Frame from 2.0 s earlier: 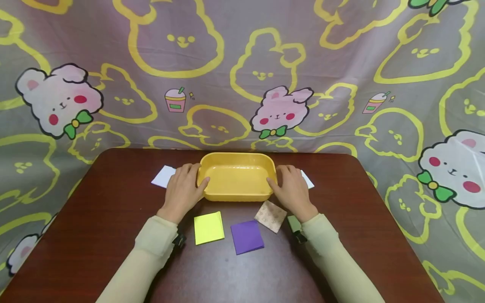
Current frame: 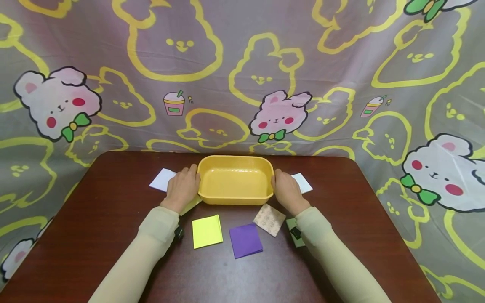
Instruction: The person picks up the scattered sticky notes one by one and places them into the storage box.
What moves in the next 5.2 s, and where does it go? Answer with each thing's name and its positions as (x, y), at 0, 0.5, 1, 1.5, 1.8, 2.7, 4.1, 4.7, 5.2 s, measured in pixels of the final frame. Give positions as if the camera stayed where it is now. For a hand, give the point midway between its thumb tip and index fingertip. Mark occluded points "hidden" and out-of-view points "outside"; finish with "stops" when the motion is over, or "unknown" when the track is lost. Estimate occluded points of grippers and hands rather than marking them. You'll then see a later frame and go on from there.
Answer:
left hand: (196, 174) (196, 175) (196, 176) (196, 177) (196, 177) (205, 171) (232, 180) (241, 186) (246, 188)
right hand: (275, 179) (275, 181) (276, 181) (276, 182) (276, 182) (275, 180) (280, 183) (287, 183) (291, 183)

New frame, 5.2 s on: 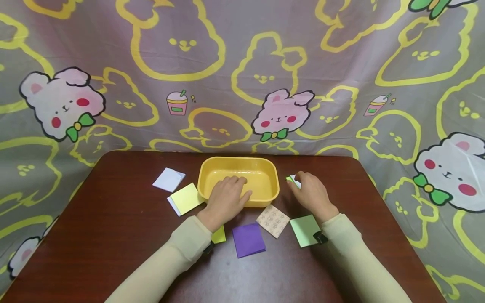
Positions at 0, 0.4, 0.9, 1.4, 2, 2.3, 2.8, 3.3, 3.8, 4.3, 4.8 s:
left hand: (248, 187) (252, 189) (254, 190) (257, 190) (260, 190) (259, 189) (259, 190) (260, 190) (262, 190) (264, 189) (264, 186)
right hand: (293, 182) (298, 183) (302, 180) (303, 179) (305, 183) (306, 181) (304, 181) (301, 178) (301, 175) (302, 174) (300, 170)

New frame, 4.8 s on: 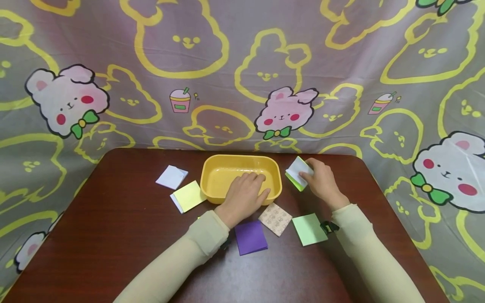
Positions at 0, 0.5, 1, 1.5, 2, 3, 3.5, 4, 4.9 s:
green sticky note pad with white backing: (299, 173) (298, 171) (296, 170) (292, 171) (286, 177) (272, 181) (268, 182) (265, 182) (260, 181)
left hand: (266, 184) (266, 184) (265, 183) (262, 183) (258, 184) (252, 184) (247, 184) (246, 183) (243, 182)
right hand: (303, 169) (303, 167) (300, 166) (295, 167) (288, 172) (273, 176) (269, 177) (265, 176) (260, 177)

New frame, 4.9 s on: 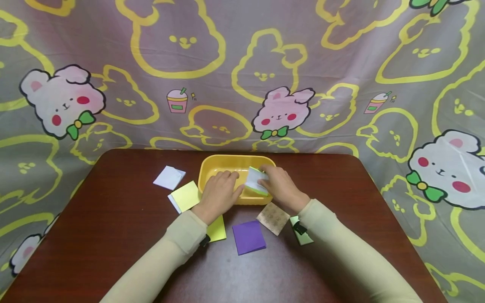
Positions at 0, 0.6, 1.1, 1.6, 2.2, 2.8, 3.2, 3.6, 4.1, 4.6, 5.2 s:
green sticky note pad with white backing: (258, 181) (253, 184) (253, 185) (252, 185) (252, 185) (252, 186) stops
right hand: (257, 176) (253, 181) (253, 183) (254, 183) (253, 180) (253, 183) (253, 184) (252, 183) (252, 184) (249, 183) (244, 179)

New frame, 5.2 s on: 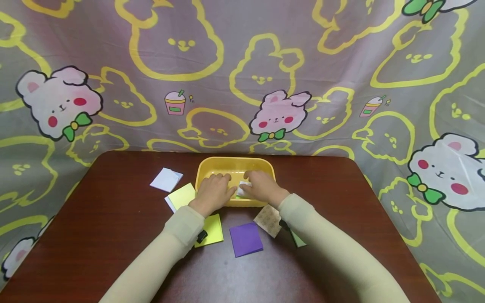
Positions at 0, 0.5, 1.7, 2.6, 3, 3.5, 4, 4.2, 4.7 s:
left hand: (232, 184) (232, 184) (227, 183) (221, 183) (220, 183) (215, 182) (207, 179) (205, 178) (197, 183)
right hand: (242, 182) (239, 182) (238, 189) (230, 196) (227, 203) (225, 204) (221, 204) (219, 205) (215, 206)

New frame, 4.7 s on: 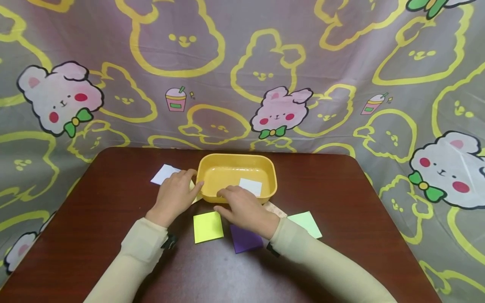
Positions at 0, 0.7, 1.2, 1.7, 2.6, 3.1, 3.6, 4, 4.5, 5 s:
left hand: (198, 179) (187, 178) (182, 179) (176, 178) (168, 175) (164, 174) (162, 175) (164, 177) stops
right hand: (215, 203) (210, 205) (206, 208) (202, 213) (195, 217) (192, 218) (189, 218) stops

